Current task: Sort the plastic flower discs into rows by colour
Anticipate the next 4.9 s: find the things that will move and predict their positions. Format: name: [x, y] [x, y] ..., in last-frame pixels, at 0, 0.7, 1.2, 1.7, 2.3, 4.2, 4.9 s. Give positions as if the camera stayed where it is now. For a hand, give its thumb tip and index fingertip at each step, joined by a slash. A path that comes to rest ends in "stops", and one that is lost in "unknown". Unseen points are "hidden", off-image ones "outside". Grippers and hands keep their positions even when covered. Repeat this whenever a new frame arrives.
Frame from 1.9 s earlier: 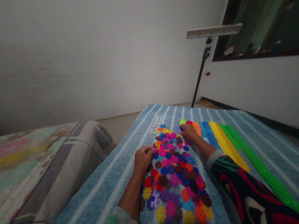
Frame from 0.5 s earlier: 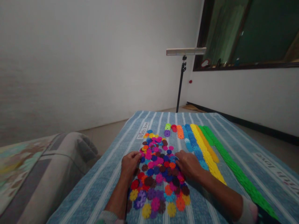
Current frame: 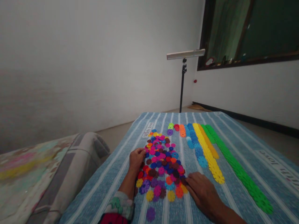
left hand: [145, 151]/[146, 152] [158, 154]/[162, 153] [162, 160]/[163, 160] [150, 162]/[154, 157] [149, 187]/[151, 173] [168, 132]/[169, 133] [165, 133]/[167, 133]

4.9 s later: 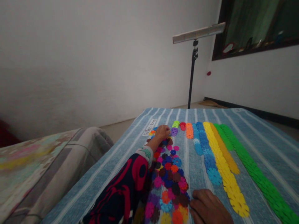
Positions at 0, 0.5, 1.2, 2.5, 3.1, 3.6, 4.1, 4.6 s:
left hand: [168, 132]/[170, 131] [155, 152]/[157, 153] [153, 170]/[155, 172] [157, 156]/[161, 152] [154, 149]/[155, 146] [152, 150]/[153, 148] [167, 136]/[169, 136] [170, 133]/[174, 130]

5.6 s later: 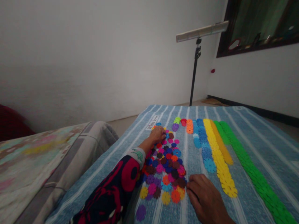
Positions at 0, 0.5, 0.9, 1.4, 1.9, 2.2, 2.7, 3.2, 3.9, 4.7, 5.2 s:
blue flower disc: hidden hidden [163, 134] [206, 161] [213, 166] [213, 166] [213, 166] [213, 166] hidden hidden hidden
blue flower disc: hidden hidden hidden hidden hidden hidden hidden [176, 153] [209, 166] [211, 166] [213, 171]
right hand: [191, 188]/[187, 191] [190, 187]/[187, 192] [189, 186]/[187, 192] [188, 185]/[186, 190] [188, 186]/[186, 189] [189, 186]/[187, 191] [189, 187]/[187, 192] [189, 186]/[188, 191] [190, 195]/[188, 200] [189, 193]/[189, 202] [191, 192]/[187, 197]

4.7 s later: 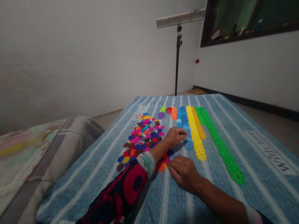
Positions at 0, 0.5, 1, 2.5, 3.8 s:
left hand: [186, 138]/[187, 136] [153, 148]/[155, 148] [150, 152]/[152, 150] [129, 135]/[130, 134] [131, 134]/[132, 134]
right hand: [170, 165]/[170, 172] [171, 164]/[169, 169] [173, 164]/[170, 168] [163, 158]/[159, 157] [155, 166]/[155, 164]

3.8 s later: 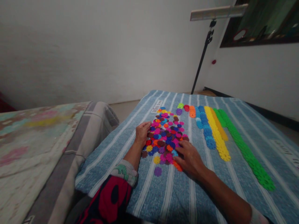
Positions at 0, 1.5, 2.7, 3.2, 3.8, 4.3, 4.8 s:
light blue flower disc: [175, 153] [211, 144] [209, 145] hidden hidden hidden hidden
blue flower disc: hidden hidden [164, 122] [176, 120] [209, 141] [209, 147] hidden
right hand: [175, 156]/[175, 154] [212, 139]/[209, 139] [162, 122]/[165, 121] [179, 120]/[177, 122] [214, 140]/[212, 143] [190, 131]/[188, 130] [160, 120]/[161, 118]

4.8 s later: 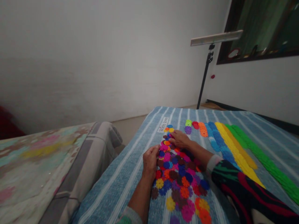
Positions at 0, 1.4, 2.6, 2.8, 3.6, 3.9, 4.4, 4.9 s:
blue flower disc: [166, 137] [166, 138] [239, 171] [238, 176] hidden hidden hidden hidden
blue flower disc: [170, 126] [170, 126] [170, 126] [170, 126] [170, 126] [170, 127] [185, 129] [239, 174]
right hand: [170, 140]/[170, 137] [170, 136]/[169, 138] [238, 169]/[239, 174] [237, 167]/[237, 172] [176, 129]/[176, 131] [168, 127]/[170, 126] [186, 128]/[184, 130] [234, 169]/[231, 170]

